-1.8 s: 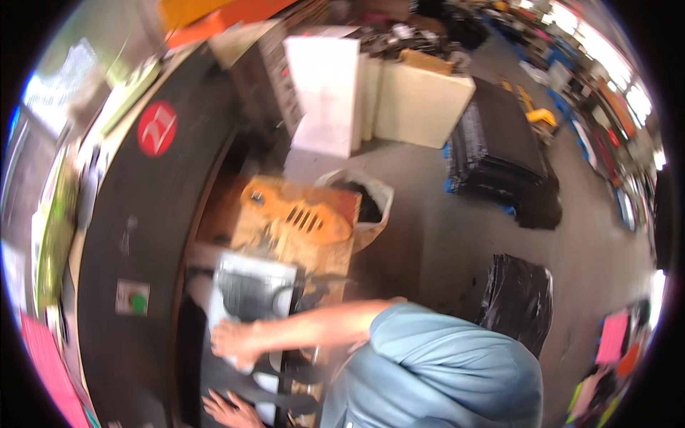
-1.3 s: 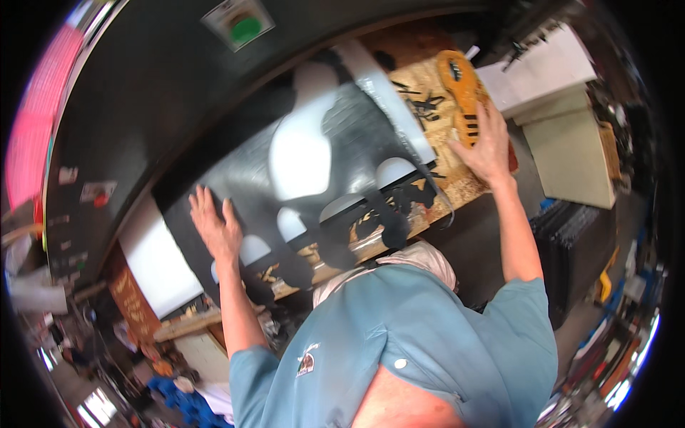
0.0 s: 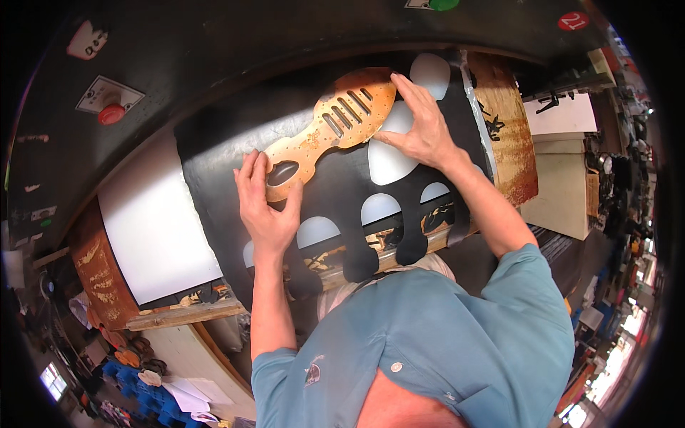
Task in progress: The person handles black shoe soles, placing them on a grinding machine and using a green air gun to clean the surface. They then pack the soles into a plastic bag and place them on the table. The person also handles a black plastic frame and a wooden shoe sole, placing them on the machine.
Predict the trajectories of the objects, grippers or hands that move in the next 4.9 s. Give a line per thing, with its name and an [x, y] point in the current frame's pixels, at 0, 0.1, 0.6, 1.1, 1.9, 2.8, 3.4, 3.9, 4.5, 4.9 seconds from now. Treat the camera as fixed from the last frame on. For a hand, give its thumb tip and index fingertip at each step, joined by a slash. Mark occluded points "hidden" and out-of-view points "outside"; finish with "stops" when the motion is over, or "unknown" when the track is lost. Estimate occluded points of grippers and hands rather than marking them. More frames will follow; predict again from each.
orange sole-shaped cutting die: [324, 128] [327, 128] [331, 134] [330, 129] [308, 185] [308, 185] [308, 185] [310, 154] [447, 169] [380, 192]
sliding wooden press table with white cutting board: [289, 198] [289, 198] [289, 198] [289, 198] [312, 235] [331, 279] [278, 274] [274, 221] stops
left hand: [296, 184]/[265, 153] [303, 190]/[274, 155] [312, 207]/[299, 163] [305, 202]/[293, 165] [340, 252]/[330, 267] [346, 244]/[332, 258] [333, 254]/[325, 260] [252, 197]/[240, 178] [255, 180]/[244, 163] [300, 158]/[291, 143]
right hand: [379, 131]/[392, 72] [378, 131]/[406, 69] [379, 116]/[389, 66] [375, 112]/[385, 66] [468, 141]/[470, 143] [425, 212]/[429, 212] [393, 209]/[396, 196] [303, 210]/[278, 166] [462, 252]/[430, 123] [379, 283]/[358, 245]

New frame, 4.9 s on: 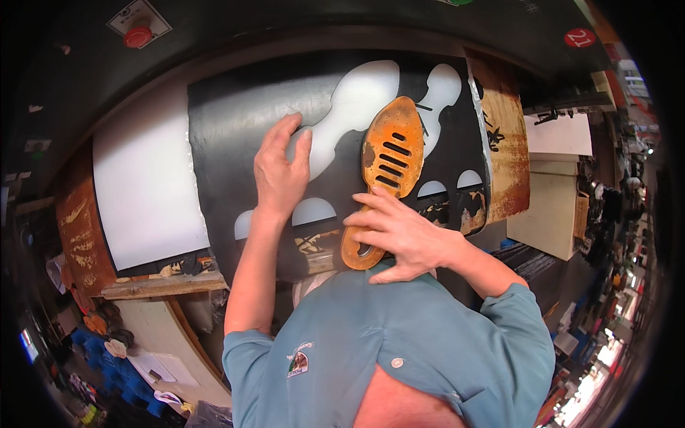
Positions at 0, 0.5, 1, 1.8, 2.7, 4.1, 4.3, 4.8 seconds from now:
orange sole-shaped cutting die: [387, 177] [385, 182] [366, 177] [369, 183] [441, 156] [430, 162] stops
black slotted rubber shoe sole: hidden hidden [346, 172] [352, 178] [279, 174] [245, 182] [239, 178] [230, 180]
left hand: [308, 135]/[300, 118] [314, 136]/[312, 118] [326, 129]/[353, 119] [331, 144]/[344, 120] [221, 153]/[243, 135] [250, 176]/[254, 167] [251, 175]/[258, 162] [241, 188]/[246, 189]
right hand: [371, 271]/[355, 229] [367, 180]/[397, 129] [367, 215]/[362, 131] [373, 216]/[366, 127] [435, 164]/[442, 101] [324, 220]/[310, 202] [325, 216]/[311, 201] [306, 221]/[296, 203]

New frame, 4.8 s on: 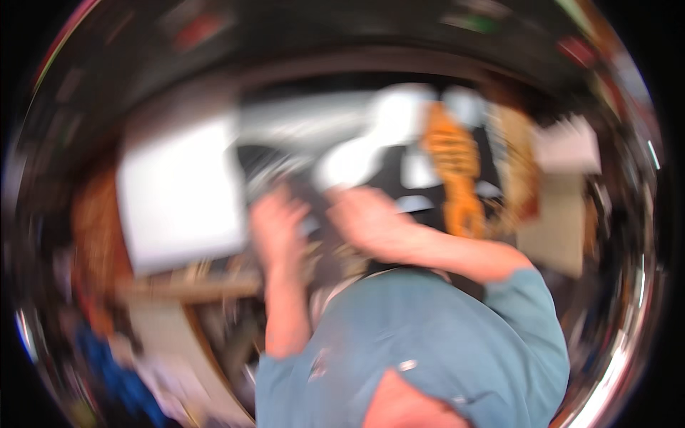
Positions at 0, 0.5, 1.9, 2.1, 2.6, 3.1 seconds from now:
orange sole-shaped cutting die: [455, 169] [455, 169] [377, 148] [320, 154] [301, 144] [303, 142]
black slotted rubber shoe sole: [276, 180] [225, 152] [119, 225] stops
left hand: [281, 192]/[284, 193] [239, 168]/[242, 160] [242, 176]/[232, 152] [243, 201]/[227, 175] [295, 208]/[253, 177] [286, 212]/[251, 178]
right hand: [344, 224]/[335, 206] [364, 166]/[361, 155] [401, 175]/[365, 123] [356, 164]/[291, 146] [363, 109]/[371, 79] [368, 104]/[367, 88]

